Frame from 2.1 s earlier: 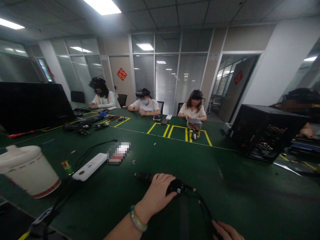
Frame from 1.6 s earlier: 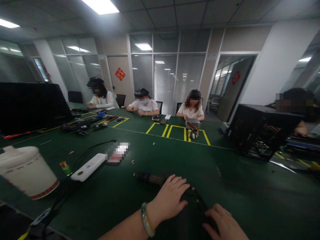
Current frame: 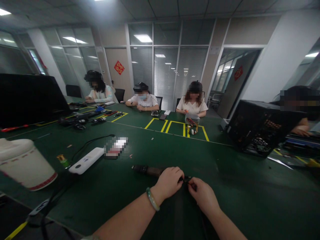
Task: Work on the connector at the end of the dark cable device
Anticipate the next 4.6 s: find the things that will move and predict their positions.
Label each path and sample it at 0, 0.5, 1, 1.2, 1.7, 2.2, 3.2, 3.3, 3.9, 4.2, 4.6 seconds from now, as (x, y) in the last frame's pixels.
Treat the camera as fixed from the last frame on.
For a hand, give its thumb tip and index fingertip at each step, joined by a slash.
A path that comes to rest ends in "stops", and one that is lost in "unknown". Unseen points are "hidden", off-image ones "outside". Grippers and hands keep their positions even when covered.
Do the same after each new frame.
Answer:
dark electric screwdriver with cable: (158, 173) (159, 174) (163, 173) (163, 174) (164, 173) (164, 171) stops
left hand: (182, 182)/(183, 179) (185, 186)/(185, 185) (189, 183)/(188, 181) (189, 184)/(189, 180) (189, 183)/(189, 182) (188, 181)/(190, 179) (188, 180)/(189, 182) (188, 180)/(189, 181) (189, 181)/(190, 180) (187, 179)/(190, 179) (189, 180)/(189, 177)

